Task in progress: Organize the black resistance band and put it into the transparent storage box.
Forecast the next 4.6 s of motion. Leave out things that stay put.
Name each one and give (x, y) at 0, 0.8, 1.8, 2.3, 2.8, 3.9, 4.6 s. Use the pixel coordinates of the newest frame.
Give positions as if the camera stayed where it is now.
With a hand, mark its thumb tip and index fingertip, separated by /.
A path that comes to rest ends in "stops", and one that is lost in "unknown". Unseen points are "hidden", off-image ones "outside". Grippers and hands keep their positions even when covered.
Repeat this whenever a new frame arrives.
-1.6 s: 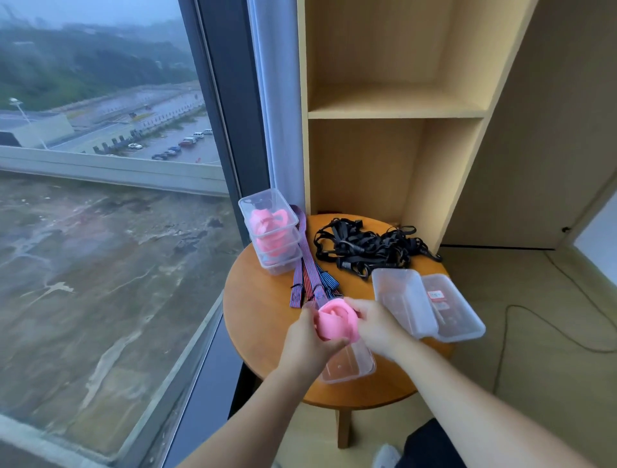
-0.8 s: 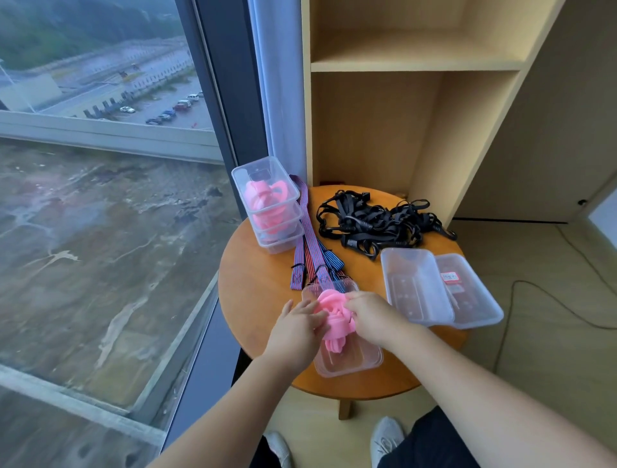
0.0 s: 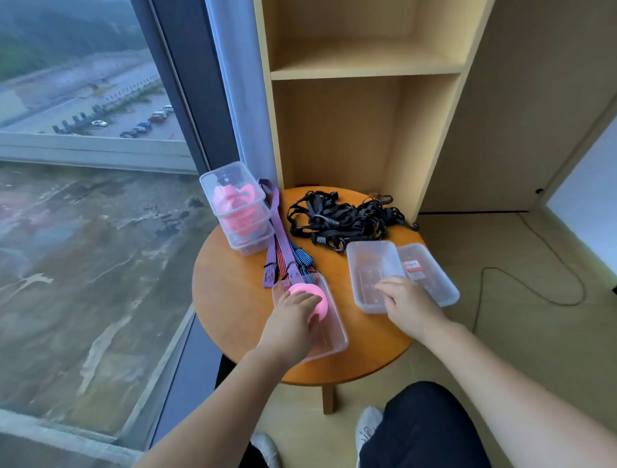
pink resistance band: (311, 299) (300, 305) stops
clear lid with label: (427, 274) (424, 276) (427, 278) (422, 266) (419, 265) (369, 261) (305, 314)
clear plastic box: (376, 273) (386, 268) (388, 264) (387, 266) (387, 266) (362, 281) (362, 281)
left hand: (312, 315)/(319, 302) (380, 292)/(390, 278) (383, 282)/(393, 275) (374, 274)/(385, 268) (372, 270)/(381, 264) (338, 263)/(342, 256) (275, 314)/(276, 316)
right hand: (388, 291)/(375, 284) (445, 287)/(449, 284) (455, 282)/(452, 279) (445, 272)/(446, 269) (444, 268)/(444, 265) (403, 259)/(393, 246) (339, 302)/(335, 309)

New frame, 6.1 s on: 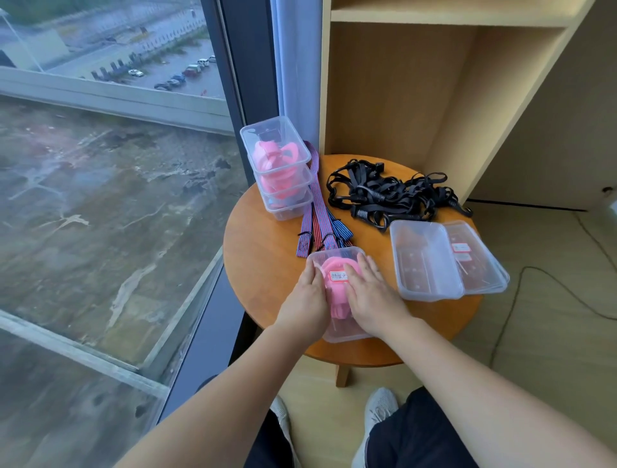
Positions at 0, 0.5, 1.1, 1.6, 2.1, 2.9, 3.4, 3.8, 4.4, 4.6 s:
pink resistance band: (338, 280) (338, 280) (338, 280) (329, 278) (278, 123) (269, 117) stops
clear plastic box: (341, 304) (341, 304) (341, 304) (332, 297) (283, 146) (274, 129) stops
clear lid with label: (340, 291) (339, 293) (336, 293) (331, 287) (279, 129) (270, 117) stops
left hand: (323, 284)/(315, 256) (326, 289)/(330, 258) (321, 289)/(312, 260) (302, 288)/(308, 295) (242, 136)/(252, 144) (246, 116)/(251, 132) (246, 118)/(245, 127) (240, 136)/(230, 137) (270, 247)/(265, 243) (282, 263)/(280, 259)
right hand: (347, 282)/(346, 259) (345, 284)/(345, 257) (356, 285)/(362, 256) (364, 282)/(361, 254) (324, 136)/(314, 141) (299, 113)/(291, 118) (295, 105)/(298, 128) (326, 109)/(330, 134) (381, 256)/(388, 238) (415, 296)/(414, 288)

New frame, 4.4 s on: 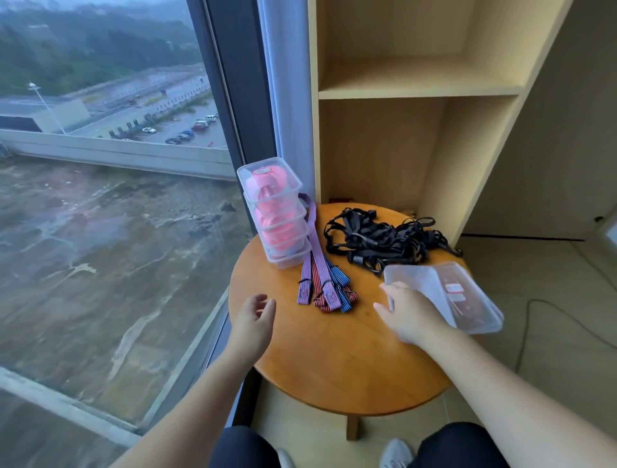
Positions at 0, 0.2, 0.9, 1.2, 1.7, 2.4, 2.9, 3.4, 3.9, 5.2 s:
clear plastic box: (418, 288) (418, 300) (427, 299) (429, 301) (353, 341) (350, 357) (350, 334) stops
black resistance band with hooks: (366, 240) (366, 240) (366, 240) (366, 240) (366, 240) (366, 240) (366, 240) (366, 240) (361, 237) (372, 223)
left hand: (271, 298)/(267, 294) (283, 313)/(281, 308) (307, 327)/(308, 320) (316, 318)/(317, 312) (324, 338)/(316, 349) (319, 356)/(313, 360) (327, 308)/(330, 306) (325, 278)/(331, 275) (322, 274)/(328, 270) (377, 193)/(375, 195)
right hand: (375, 302)/(381, 284) (411, 340)/(410, 332) (436, 327)/(431, 339) (442, 323)/(436, 326) (374, 388)/(367, 395) (361, 390)/(375, 388) (396, 302)/(398, 308) (376, 260)/(379, 258) (386, 259)/(380, 265) (370, 178)/(367, 174)

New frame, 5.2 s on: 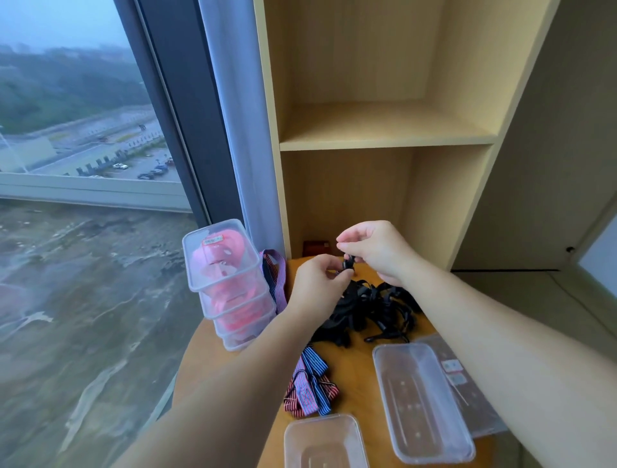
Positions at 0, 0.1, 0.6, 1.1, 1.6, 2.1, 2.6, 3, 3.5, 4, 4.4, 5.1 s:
black resistance band with hooks: (349, 299) (349, 300) (338, 313) (345, 247) (372, 215) (376, 189) (377, 177) (406, 120) (489, 394) (549, 296) (529, 198) (486, 164)
left hand: (352, 267)/(349, 268) (348, 275)/(347, 278) (341, 235)/(349, 238) (307, 122)/(315, 141) (328, 115)/(313, 131) (223, 93)/(193, 112) (199, 142)/(191, 149) (119, 53)/(78, 75) unknown
right hand: (342, 248)/(338, 244) (356, 247)/(347, 245) (347, 210)/(339, 206) (336, 216)/(337, 236) (346, 186)/(353, 184) (363, 141)/(368, 153) (392, 153)/(364, 159) outside unknown

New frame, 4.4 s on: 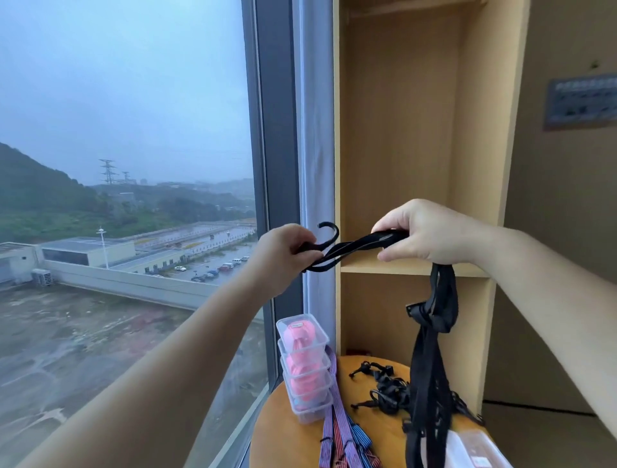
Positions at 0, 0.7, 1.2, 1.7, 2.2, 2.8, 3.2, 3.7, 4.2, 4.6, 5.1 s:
black resistance band with hooks: (439, 299) (425, 287) (409, 302) (388, 310) (379, 316) (375, 319) (379, 321) (369, 319) (377, 329) (367, 350) (378, 408)
left hand: (319, 253)/(317, 247) (318, 262)/(333, 262) (319, 253)/(334, 238) (325, 235)/(339, 228) (338, 260)/(323, 257) (320, 263)/(313, 261) (335, 271)/(335, 271) (340, 269)/(331, 271) (347, 294)/(349, 292) (339, 317)/(327, 318) (353, 377)/(361, 377)
right hand: (375, 258)/(375, 256) (361, 234)/(361, 240) (353, 244)/(359, 260) (336, 230)/(340, 265) (349, 230)/(350, 256) (334, 241)/(334, 267) (350, 246)/(348, 266) (357, 226)/(352, 264) (356, 251)/(347, 265) (351, 281)/(352, 317) (358, 347)/(360, 359)

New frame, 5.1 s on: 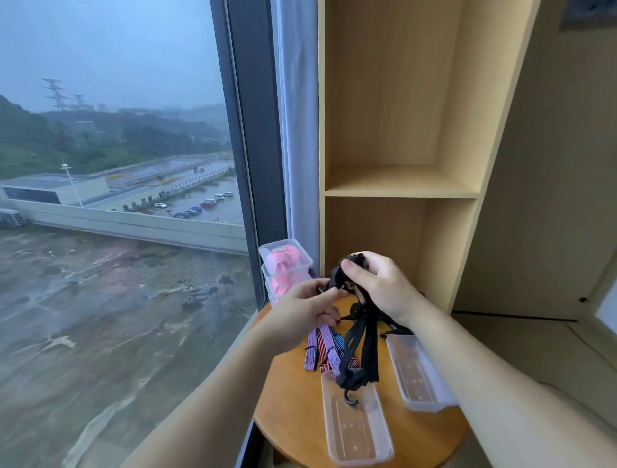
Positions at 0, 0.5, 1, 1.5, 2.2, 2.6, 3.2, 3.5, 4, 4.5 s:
black resistance band with hooks: (361, 318) (353, 313) (360, 319) (357, 324) (361, 333) (371, 332) (376, 336) (373, 336) (360, 323) (366, 324)
left hand: (336, 291)/(344, 291) (328, 296)/(328, 291) (349, 318)/(342, 311) (336, 304)/(336, 302) (339, 319)/(335, 316) (357, 327)/(345, 319) (347, 322)/(345, 310) (345, 329)/(338, 319) (329, 313)/(328, 308) (337, 314)/(346, 320)
right hand: (342, 263)/(344, 274) (333, 302)/(331, 301) (349, 287)/(345, 303) (339, 285)/(332, 301) (345, 287)/(336, 313) (356, 294)/(357, 308) (355, 303)/(351, 312) (361, 292)/(351, 316) (348, 284)/(341, 310) (348, 290)/(344, 302)

